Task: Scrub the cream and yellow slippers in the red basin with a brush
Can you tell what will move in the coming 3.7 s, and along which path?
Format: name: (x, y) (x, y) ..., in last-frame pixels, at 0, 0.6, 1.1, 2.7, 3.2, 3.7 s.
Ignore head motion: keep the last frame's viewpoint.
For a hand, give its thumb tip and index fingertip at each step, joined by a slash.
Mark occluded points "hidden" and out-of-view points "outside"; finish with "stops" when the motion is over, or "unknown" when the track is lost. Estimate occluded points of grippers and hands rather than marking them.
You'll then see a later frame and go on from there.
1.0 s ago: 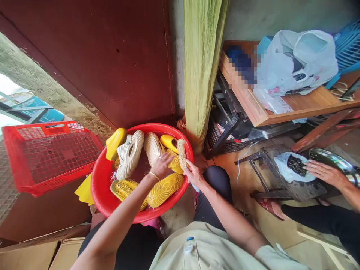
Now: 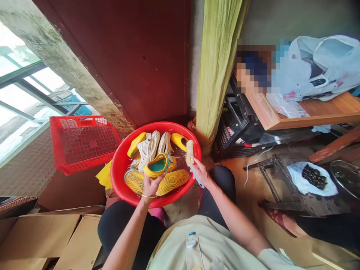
scrub brush with blue handle: (192, 160) (167, 171) (168, 156) (192, 155) (190, 155) (178, 163)
yellow slipper with teal insole: (159, 164) (156, 174) (157, 171) (143, 139) stops
small yellow slipper: (179, 141) (179, 141) (179, 141) (179, 141) (187, 145) (169, 161)
cream clog slipper: (165, 144) (165, 144) hidden (169, 150) (169, 146) (169, 146)
left hand: (166, 175)/(155, 163) (153, 181)/(150, 176) (158, 182)/(152, 171) (179, 160)/(178, 154) (185, 154)/(183, 154) (162, 165)/(166, 165)
right hand: (191, 165)/(190, 159) (176, 186)/(168, 176) (176, 174)/(170, 162) (192, 160)/(192, 155) (191, 160)/(190, 154) (181, 173)/(177, 162)

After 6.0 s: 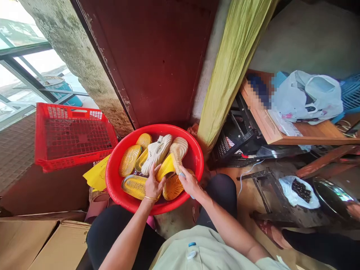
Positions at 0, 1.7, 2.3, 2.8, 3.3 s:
scrub brush with blue handle: (178, 163) (177, 194) (186, 187) (184, 196) (193, 198)
small yellow slipper: (166, 167) hidden (176, 170) (174, 170) (181, 169)
right hand: (179, 178)/(177, 167) (178, 200)/(177, 189) (177, 180)/(175, 178) (186, 201)/(180, 194) (198, 205)/(189, 196)

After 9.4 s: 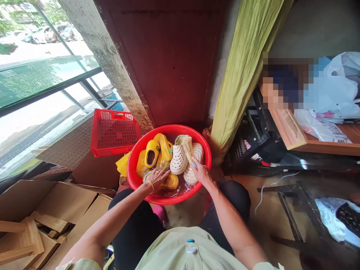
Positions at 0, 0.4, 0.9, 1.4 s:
large yellow slipper: (165, 181) (166, 170) (167, 174) (169, 153)
left hand: (158, 189)/(170, 172) (160, 181)/(166, 162) (160, 182)/(169, 171) (174, 154)/(173, 148)

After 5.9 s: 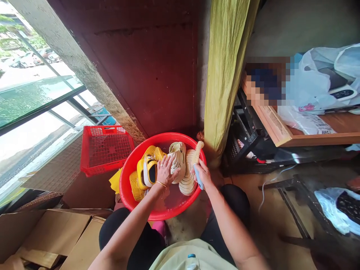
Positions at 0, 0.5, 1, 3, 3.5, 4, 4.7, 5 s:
scrub brush with blue handle: (197, 160) (199, 160) (195, 164) (194, 160) (163, 178) (173, 163) (180, 168) (177, 166)
cream clog slipper: (177, 160) (177, 159) (175, 160) (172, 166) (159, 177) (160, 175) stops
left hand: (180, 169)/(176, 158) (179, 178)/(176, 163) (175, 181)/(172, 173) (168, 167)/(171, 162) (161, 189)/(159, 176) unknown
right hand: (195, 164)/(195, 158) (196, 164)/(196, 159) (193, 168)/(195, 162) (192, 169)/(193, 162) (176, 188)/(169, 179) (180, 180)/(176, 170) (185, 180)/(183, 171) (182, 179)/(180, 169)

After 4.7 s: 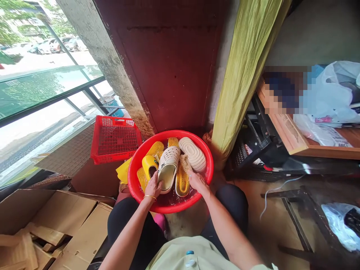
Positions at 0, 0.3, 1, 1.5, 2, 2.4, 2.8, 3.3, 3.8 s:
scrub brush with blue handle: (187, 167) (184, 163) (184, 166) (185, 165) (185, 168) (170, 171) (173, 169) (178, 160) (192, 163)
cream clog slipper: (168, 169) (168, 170) (168, 170) (167, 168) (162, 170) (163, 175) (161, 179) (166, 179) (168, 179)
left hand: (161, 181)/(159, 172) (160, 181)/(159, 172) (161, 181)/(160, 172) (181, 171)/(176, 169) (159, 162)/(162, 164) (157, 162)/(164, 163) (167, 173)/(166, 173) (181, 187)/(183, 184) (163, 166)/(171, 172)
right hand: (191, 178)/(188, 169) (189, 177)/(186, 167) (188, 179)/(187, 169) (188, 180)/(187, 171) (189, 179)/(187, 171) (178, 183)/(174, 172) (180, 179)/(176, 170) (187, 172)/(181, 164) (197, 174)/(194, 165)

